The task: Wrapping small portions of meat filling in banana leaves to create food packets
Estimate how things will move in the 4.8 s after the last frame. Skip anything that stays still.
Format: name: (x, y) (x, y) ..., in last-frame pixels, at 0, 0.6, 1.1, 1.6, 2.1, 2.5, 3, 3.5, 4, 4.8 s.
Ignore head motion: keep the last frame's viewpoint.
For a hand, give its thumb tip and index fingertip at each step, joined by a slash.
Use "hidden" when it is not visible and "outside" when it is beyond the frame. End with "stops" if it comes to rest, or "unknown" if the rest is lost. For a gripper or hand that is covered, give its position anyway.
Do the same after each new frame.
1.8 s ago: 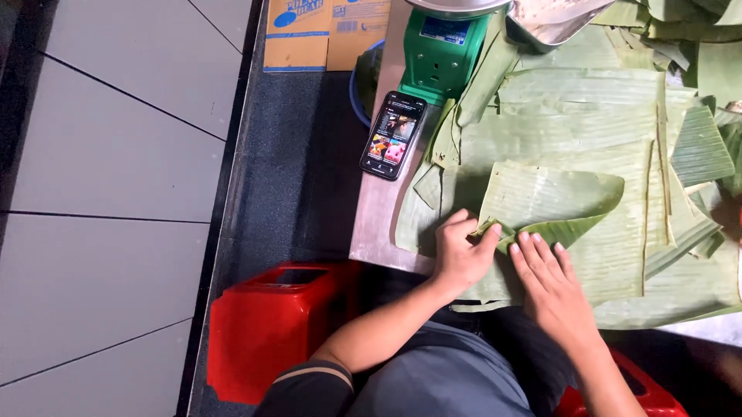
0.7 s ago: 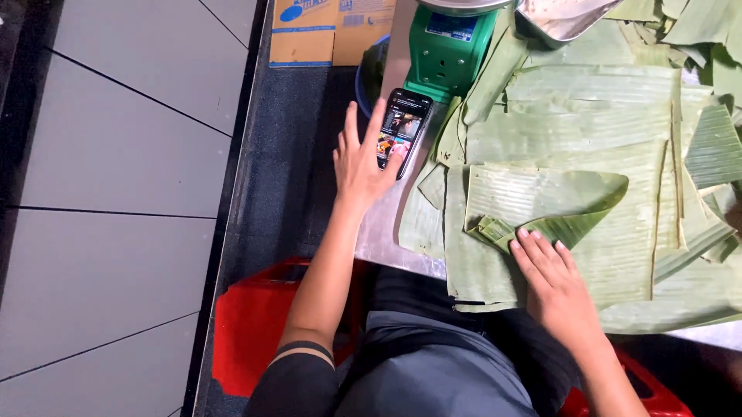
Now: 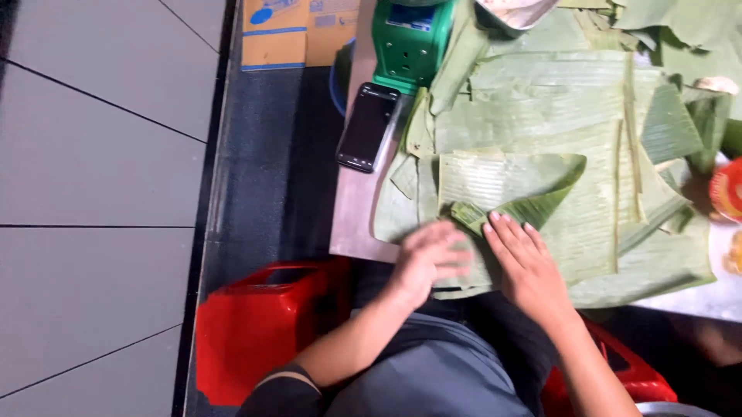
banana leaf packet: (508, 192) (523, 190) (518, 190) (503, 193) (503, 195) (499, 194) (507, 196) (512, 191) (510, 203) (512, 204)
left hand: (452, 232)/(448, 219) (479, 199)/(469, 221) (468, 197)/(459, 225) (459, 204)/(446, 228) (461, 214)/(454, 221) (464, 227)/(460, 215) (468, 237)/(476, 225) (467, 240)/(468, 237) (479, 247)/(480, 223) (473, 213)/(480, 214)
right hand: (511, 266)/(485, 226) (510, 268)/(489, 228) (512, 276)/(484, 233) (507, 276)/(471, 236) (504, 276)/(468, 235) (497, 273)/(466, 235) (491, 217)/(477, 192) (494, 246)/(477, 228) (487, 249)/(487, 215) (525, 241)/(530, 227)

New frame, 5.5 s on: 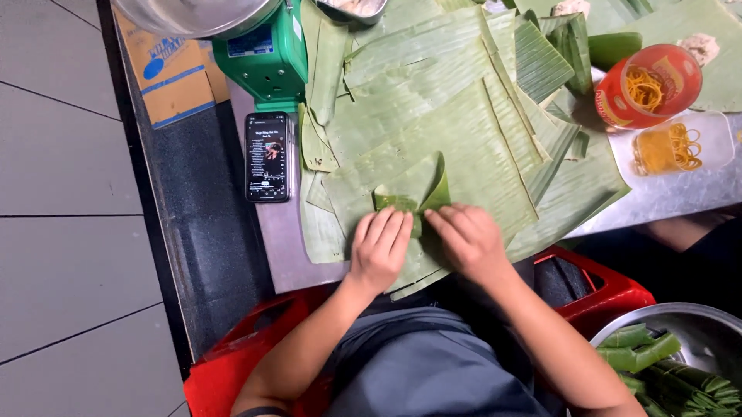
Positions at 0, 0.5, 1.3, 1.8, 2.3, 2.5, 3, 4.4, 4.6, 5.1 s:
banana leaf packet: (414, 199) (409, 203) (406, 212) (404, 210) (406, 211) (409, 213) (425, 233) (449, 242) (455, 246) (451, 248)
left hand: (403, 224)/(411, 213) (410, 259)/(406, 224) (391, 245)/(400, 229) (389, 217)/(398, 203) (389, 231)/(400, 207) (395, 223)/(403, 203) (420, 238)/(422, 228) (435, 242)/(440, 229) (444, 252)/(443, 229) (438, 249)/(438, 241)
right hand: (438, 226)/(426, 213) (429, 255)/(410, 224) (447, 238)/(417, 227) (429, 227)/(404, 203) (432, 230)/(408, 201) (421, 218)/(413, 203) (433, 242)/(432, 225) (467, 246)/(459, 226) (461, 257)/(460, 235) (455, 258)/(456, 244)

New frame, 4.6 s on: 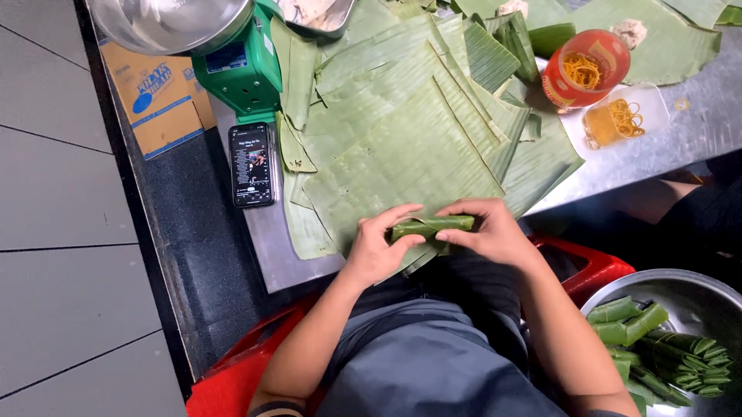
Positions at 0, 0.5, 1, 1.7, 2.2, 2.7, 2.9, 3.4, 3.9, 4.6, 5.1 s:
banana leaf packet: (431, 226) (427, 227) (428, 228) (422, 227) (421, 227) (429, 233) (432, 224) (409, 215) (410, 214) (411, 225) (400, 258)
left hand: (421, 233)/(419, 212) (416, 231)/(415, 223) (421, 233)/(421, 220) (413, 231)/(414, 219) (405, 228)/(412, 217) (419, 236)/(427, 215) (423, 226)/(427, 212) (409, 211)/(416, 208) (410, 210)/(419, 206) (411, 232)/(415, 214) (400, 267)/(404, 242)
right hand: (438, 236)/(435, 215) (431, 235)/(430, 222) (432, 234)/(428, 224) (428, 237)/(422, 221) (434, 219)/(425, 210) (435, 238)/(428, 217) (457, 229)/(452, 195) (609, 118)/(616, 112) (608, 118)/(609, 117) (630, 145)/(629, 152) (419, 242)/(429, 237)

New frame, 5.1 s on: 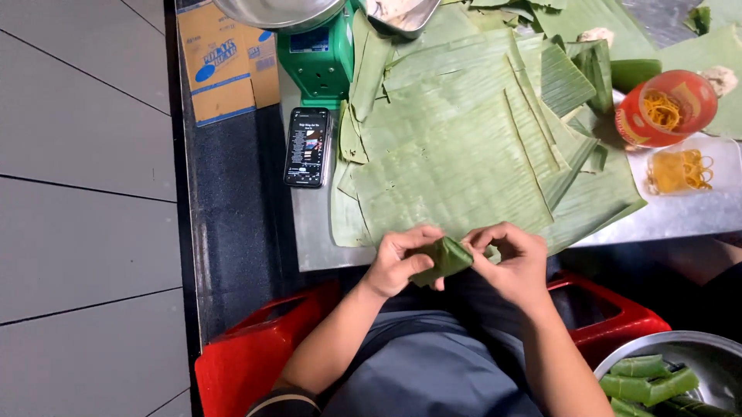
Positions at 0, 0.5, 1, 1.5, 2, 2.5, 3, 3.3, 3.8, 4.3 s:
banana leaf packet: (441, 259) (431, 280) (440, 263) (450, 230) (470, 223) (480, 229) (456, 198) (454, 199) (456, 198) (469, 270)
yellow rubber band: (468, 246) (452, 280) (470, 268) (448, 230) (477, 222) (491, 227) (469, 198) hidden hidden hidden
left hand: (441, 268)/(449, 244) (427, 278)/(439, 261) (440, 263)/(448, 249) (444, 237)/(451, 226) (456, 236)/(448, 216) (459, 233)/(452, 212) (431, 201)/(421, 181) (438, 233)/(443, 192) (441, 228)/(443, 190) (467, 268)/(472, 260)
right hand: (462, 247)/(473, 245) (465, 289)/(474, 289) (491, 342)/(477, 280) (492, 291)/(492, 280) (480, 231)/(493, 215) (492, 238)/(503, 213) (484, 199)/(501, 173) (440, 224)/(449, 187) (439, 220)/(447, 186) (483, 283)/(484, 261)

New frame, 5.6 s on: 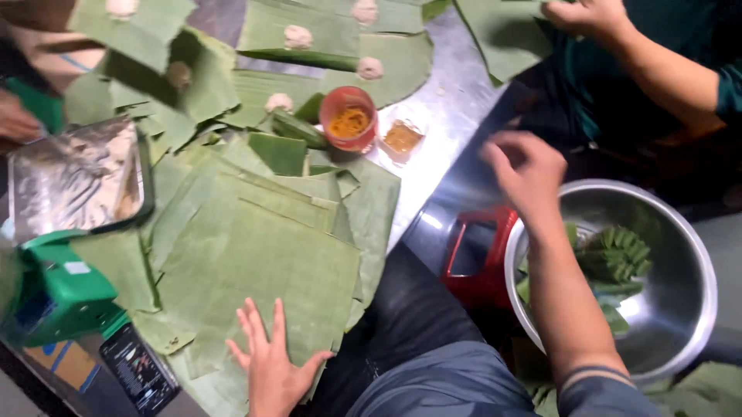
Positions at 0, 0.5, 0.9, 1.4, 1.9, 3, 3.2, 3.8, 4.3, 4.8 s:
banana leaf piece with meat filling: (377, 68) (402, 52) (365, 127) (301, 257) (288, 289) (280, 309) (277, 313) (295, 313) (300, 295) (304, 305)
large banana leaf sheet: (276, 290) (267, 288) (232, 308) (231, 313) (219, 289) (228, 278) stops
left hand: (332, 351)/(276, 300) (297, 378)/(304, 344) (254, 369)/(263, 364) (230, 374)/(228, 354) (279, 363)/(248, 343) (234, 345)/(223, 330) (177, 355)/(173, 331) (275, 325)/(270, 325) (270, 308)/(265, 287) (282, 321)/(260, 284)
right hand: (493, 147)/(494, 142) (438, 18)/(431, 20) unknown

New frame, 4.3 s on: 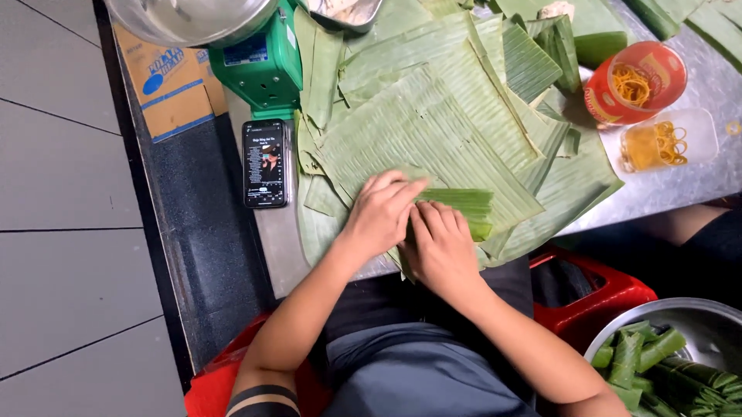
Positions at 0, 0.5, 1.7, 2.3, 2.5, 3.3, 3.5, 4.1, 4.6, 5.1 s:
banana leaf piece with meat filling: (438, 211) (436, 221) (415, 234) (423, 226) (421, 226) (420, 229) (423, 229) (424, 229) (436, 230) (426, 229)
left hand: (411, 201)/(425, 181) (407, 220)/(424, 175) (401, 244)/(398, 230) (428, 268)/(414, 213) (415, 273)/(390, 214) (415, 272)/(389, 214) (416, 272)/(391, 215) (494, 302)/(462, 221) (468, 287)/(429, 218) (429, 280)/(388, 214)
right hand: (401, 241)/(412, 208) (400, 250)/(415, 217) (442, 249)/(438, 234) (420, 262)/(420, 227) (398, 280)/(414, 226) (408, 271)/(425, 222) (426, 269)/(444, 222) (449, 267)/(467, 223) (440, 268)/(466, 220) (431, 277)/(464, 220)

